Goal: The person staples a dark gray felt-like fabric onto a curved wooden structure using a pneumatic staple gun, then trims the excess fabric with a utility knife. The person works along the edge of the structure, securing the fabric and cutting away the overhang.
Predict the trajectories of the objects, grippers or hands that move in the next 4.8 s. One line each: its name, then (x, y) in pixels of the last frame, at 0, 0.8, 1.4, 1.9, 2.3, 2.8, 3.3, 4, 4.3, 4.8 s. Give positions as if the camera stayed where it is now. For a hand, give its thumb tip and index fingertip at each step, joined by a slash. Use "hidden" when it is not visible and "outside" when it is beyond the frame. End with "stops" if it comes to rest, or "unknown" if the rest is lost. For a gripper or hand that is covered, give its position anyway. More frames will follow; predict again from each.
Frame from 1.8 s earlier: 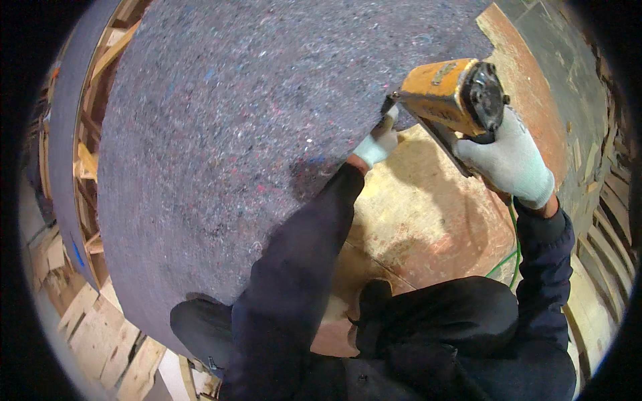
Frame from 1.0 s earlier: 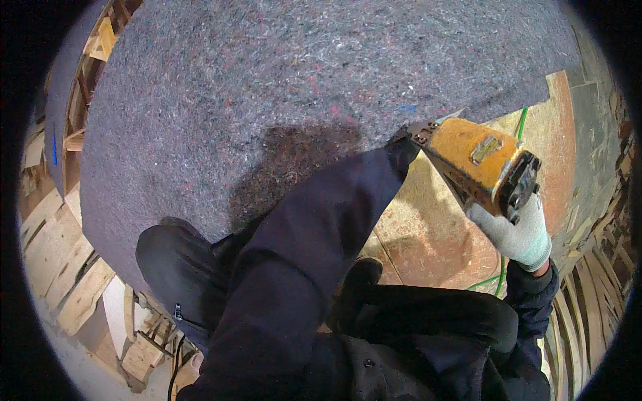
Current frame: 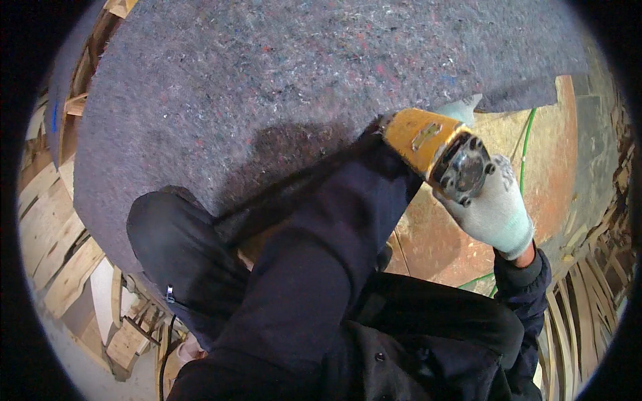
yellow pneumatic staple gun: (441, 160) (438, 148) (450, 168) (420, 173) (401, 125) (314, 185) (240, 256) (182, 310) (180, 301) (179, 283)
dark gray felt sheet: (281, 90) (263, 105) (243, 113) (235, 122) (217, 139) (163, 218) (152, 234) (148, 291) (146, 298) (154, 265)
left hand: (459, 132)/(461, 114) (449, 145)/(455, 125) (369, 163)/(372, 143) (368, 162)/(374, 144) (270, 207)/(276, 191) (195, 259)/(201, 255) (183, 239)/(192, 225) (182, 281)/(181, 266) (198, 295)/(203, 282) (224, 286)/(235, 280)
right hand: (440, 191)/(441, 165) (438, 179)/(439, 160) (442, 202)/(443, 174) (415, 206)/(420, 180) (406, 166)/(397, 135) (330, 220)/(313, 171) (259, 280)/(234, 245) (199, 329)/(203, 320) (202, 322)/(209, 310) (197, 305)/(211, 300)

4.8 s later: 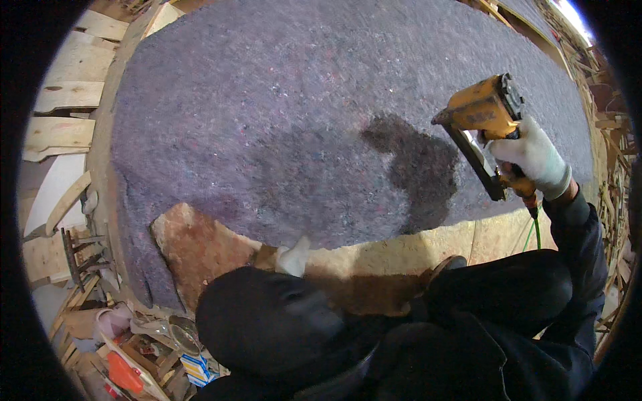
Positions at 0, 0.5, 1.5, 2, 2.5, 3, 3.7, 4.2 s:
yellow pneumatic staple gun: (488, 126) (519, 152) (524, 161) (496, 151) (459, 140) (413, 131) (357, 121) (364, 125)
dark gray felt sheet: (321, 125) (360, 120) (378, 95) (359, 94) (330, 100) (317, 109) (287, 117) (246, 123)
left hand: (292, 238)/(303, 239) (307, 197)/(306, 211) (295, 150)/(290, 151) (301, 146)/(296, 145) (307, 147)/(303, 144) (312, 152)/(308, 148) (303, 157)/(308, 151) (232, 162)/(241, 146)
right hand: (493, 146)/(497, 151) (522, 181)/(521, 179) (519, 172)/(518, 174) (495, 168)/(494, 163) (455, 161)/(458, 156) (411, 158)/(418, 152) (358, 150)/(357, 132) (369, 151)/(366, 141)

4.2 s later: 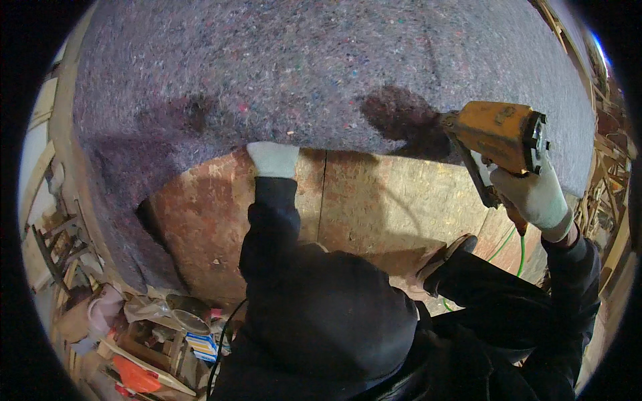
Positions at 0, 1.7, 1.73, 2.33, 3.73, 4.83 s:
yellow pneumatic staple gun: (496, 148) (389, 96) (384, 92) (310, 66) (413, 55) (224, 107)
dark gray felt sheet: (311, 75) (302, 64) (300, 61) (284, 56) (274, 77) (244, 60)
left hand: (257, 117)/(269, 95) (267, 128)/(258, 130) (268, 128)/(259, 131) (280, 132)/(268, 137) (169, 148)/(178, 151) (186, 122)/(197, 123)
right hand: (494, 179)/(493, 166) (392, 134)/(380, 107) (387, 133)/(373, 105) (334, 126)/(319, 96) (431, 100)/(415, 66) (215, 145)/(227, 123)

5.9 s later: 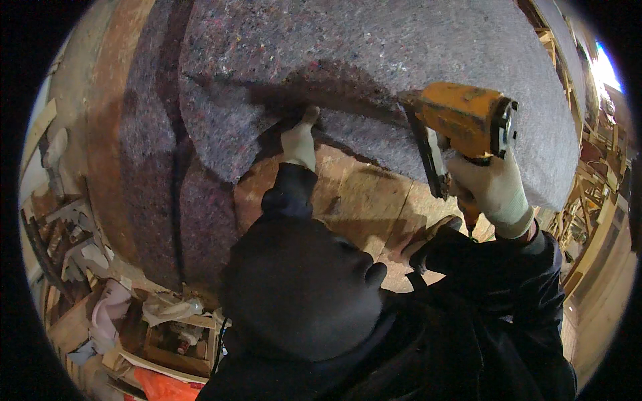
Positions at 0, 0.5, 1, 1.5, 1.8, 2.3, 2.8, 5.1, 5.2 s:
yellow pneumatic staple gun: (461, 134) (403, 104) (360, 78) (312, 57) (263, 47) (260, 44) (450, 176) (466, 234) (466, 234)
dark gray felt sheet: (366, 65) (344, 51) (336, 42) (318, 30) (307, 26) (301, 46) (358, 61) (457, 51) (457, 51)
left hand: (318, 110)/(310, 119) (319, 103)/(317, 116) (322, 105)/(322, 119) (324, 107)/(323, 124) (324, 105)/(326, 126) (330, 108)/(332, 125) (321, 114)/(318, 110) (183, 146)/(193, 169) (156, 80)/(163, 104)
right hand: (452, 169)/(448, 155) (411, 147)/(403, 130) (370, 124)/(368, 105) (344, 117)/(323, 101) (284, 97)/(282, 81) (297, 100)/(287, 89) (464, 197)/(461, 182) (443, 326)/(435, 325) (439, 319)/(430, 317)

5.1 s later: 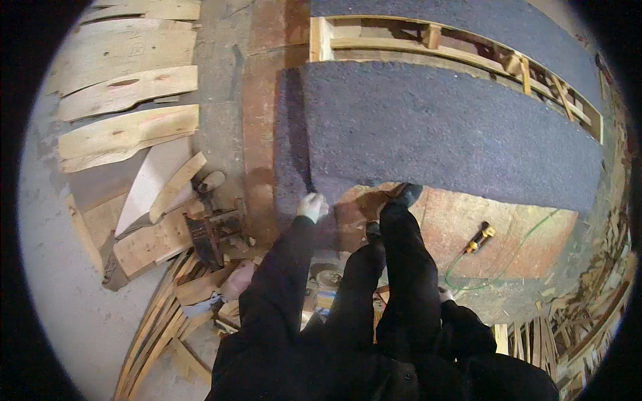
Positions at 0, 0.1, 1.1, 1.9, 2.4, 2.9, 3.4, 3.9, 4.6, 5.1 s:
dark gray felt sheet: (431, 130) (431, 130) (431, 130) (431, 130) (431, 130) (431, 130) (431, 130) (431, 130) (362, 132) (367, 138)
blue utility knife: hidden hidden outside outside outside (358, 4) (251, 47) (270, 91) (303, 78) (312, 71)
left hand: (323, 199)/(326, 205) (316, 187)/(319, 192) (248, 41)/(252, 41) unknown
right hand: (441, 289)/(437, 289) (437, 283)/(433, 282) (328, 257)/(333, 262) outside outside/(397, 3) (358, 3)/(359, 11) (249, 52)/(246, 57) (260, 101)/(275, 100) (300, 90)/(311, 79) (313, 84)/(319, 74)

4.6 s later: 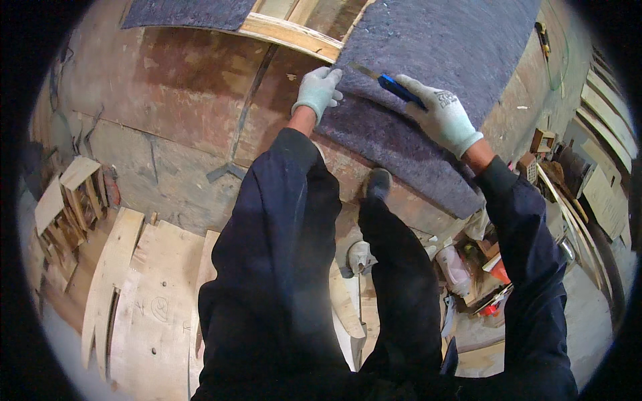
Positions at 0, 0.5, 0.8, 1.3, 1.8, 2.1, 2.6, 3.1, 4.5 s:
dark gray felt sheet: (426, 65) (432, 66) (434, 70) (430, 74) (426, 88) (417, 92) (412, 102) stops
blue utility knife: (394, 87) (362, 70) (347, 69) (400, 98) (449, 133) (448, 134) (449, 134) (454, 139) (492, 189)
left hand: (341, 72)/(341, 77) (339, 71)/(340, 75) (335, 69)/(337, 72) (333, 87)/(331, 87) (332, 108)/(329, 103) (405, 128)/(401, 106) (406, 128)/(407, 124) (402, 134)/(406, 131) (392, 151)/(392, 146)
right hand: (411, 105)/(399, 76) (387, 81)/(371, 63) (366, 75)/(361, 65) (421, 108)/(409, 92) (467, 145)/(458, 129) (466, 146)/(456, 129) (465, 147)/(457, 131) (468, 150)/(462, 137) (500, 201)/(499, 187)

